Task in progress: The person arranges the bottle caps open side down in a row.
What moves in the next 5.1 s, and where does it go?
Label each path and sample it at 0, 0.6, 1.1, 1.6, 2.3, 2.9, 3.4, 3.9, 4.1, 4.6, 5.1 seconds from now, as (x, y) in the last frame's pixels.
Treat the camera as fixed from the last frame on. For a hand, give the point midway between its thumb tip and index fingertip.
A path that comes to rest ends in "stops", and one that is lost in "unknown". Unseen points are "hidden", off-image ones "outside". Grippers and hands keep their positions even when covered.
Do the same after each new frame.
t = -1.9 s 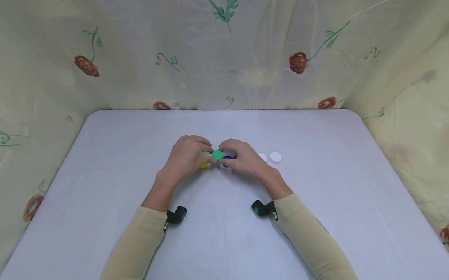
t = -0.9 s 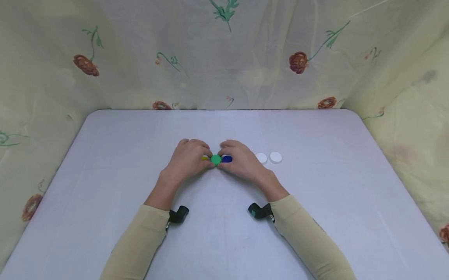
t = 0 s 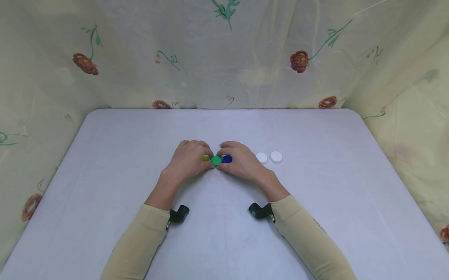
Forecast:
left hand: (219, 161) (212, 159) (209, 160) (207, 160) (206, 162) (208, 162) (208, 161) stops
right hand: (223, 160) (223, 158) (221, 158) (217, 160) (212, 160) (212, 161) (212, 161) (213, 160) stops

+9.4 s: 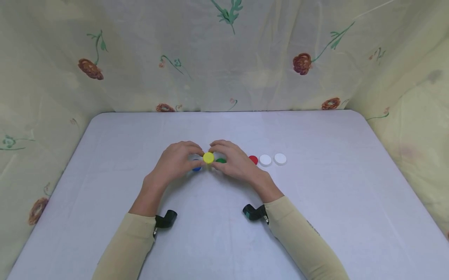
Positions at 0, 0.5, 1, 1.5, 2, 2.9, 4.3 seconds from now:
left hand: (211, 159) (210, 159) (210, 160) (211, 164) (211, 164) (208, 162) (202, 164)
right hand: (216, 158) (215, 159) (216, 160) (216, 163) (217, 163) (215, 164) (204, 163)

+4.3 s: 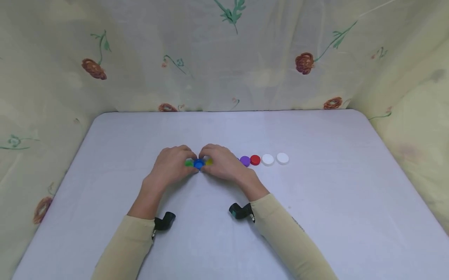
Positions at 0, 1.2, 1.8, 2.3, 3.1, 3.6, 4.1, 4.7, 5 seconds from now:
light blue bottle cap: (199, 164) (199, 163) (198, 161) (198, 159) (198, 160) (203, 157) stops
right hand: (206, 162) (207, 161) (208, 159) (208, 155) (207, 157) (207, 158) (209, 153) stops

